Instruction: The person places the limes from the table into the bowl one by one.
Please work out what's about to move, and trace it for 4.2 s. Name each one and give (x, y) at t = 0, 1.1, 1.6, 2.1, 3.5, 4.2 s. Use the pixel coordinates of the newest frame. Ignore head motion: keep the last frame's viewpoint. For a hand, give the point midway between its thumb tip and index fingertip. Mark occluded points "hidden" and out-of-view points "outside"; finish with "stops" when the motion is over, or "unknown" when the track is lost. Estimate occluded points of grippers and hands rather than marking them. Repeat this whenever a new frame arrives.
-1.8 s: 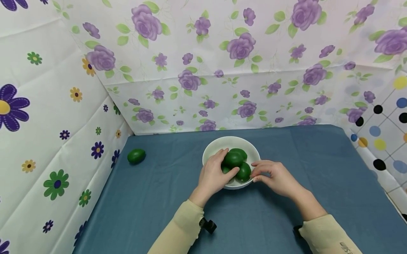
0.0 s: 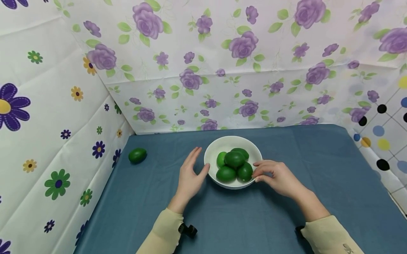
dark green lime: (137, 155) (137, 155) (137, 155) (133, 156) (167, 156) hidden
left hand: (203, 155) (154, 159) (143, 156) (138, 154) (170, 153) unknown

